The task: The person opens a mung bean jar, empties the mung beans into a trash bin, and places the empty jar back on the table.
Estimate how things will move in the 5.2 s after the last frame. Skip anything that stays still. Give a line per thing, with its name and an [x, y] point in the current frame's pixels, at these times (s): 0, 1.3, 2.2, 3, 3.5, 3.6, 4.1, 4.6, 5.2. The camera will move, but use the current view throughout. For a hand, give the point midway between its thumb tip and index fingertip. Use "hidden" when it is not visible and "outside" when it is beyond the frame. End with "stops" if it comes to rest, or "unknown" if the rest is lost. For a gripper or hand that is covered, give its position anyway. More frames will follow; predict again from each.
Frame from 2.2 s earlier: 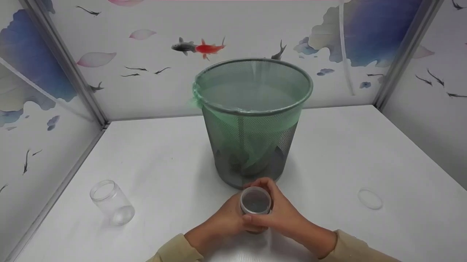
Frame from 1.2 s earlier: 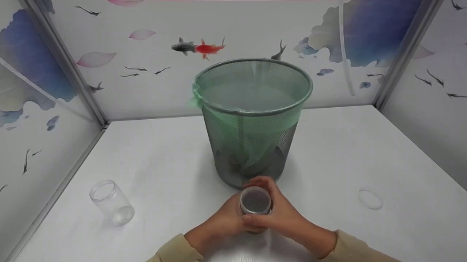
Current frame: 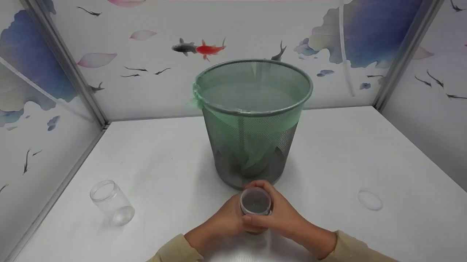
clear round jar lid: [256, 201] [256, 201] [263, 186] [281, 185] [288, 211] [290, 213] [291, 216] stops
right hand: [249, 201] [251, 201] [258, 184] [278, 187] [291, 214] [293, 216] [293, 220] [293, 220] [297, 193]

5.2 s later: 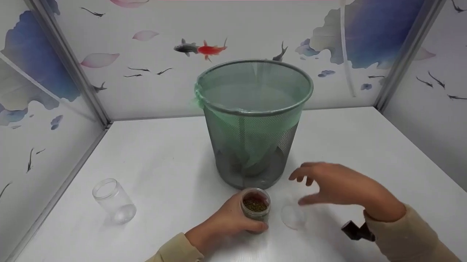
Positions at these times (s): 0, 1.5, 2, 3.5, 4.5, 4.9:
clear jar of mung beans: [255, 210] [251, 201] [208, 155] [197, 61] [202, 65] [202, 66]
left hand: [269, 209] [266, 198] [224, 149] [210, 65] [211, 62] [212, 62]
right hand: [298, 192] [279, 114] stops

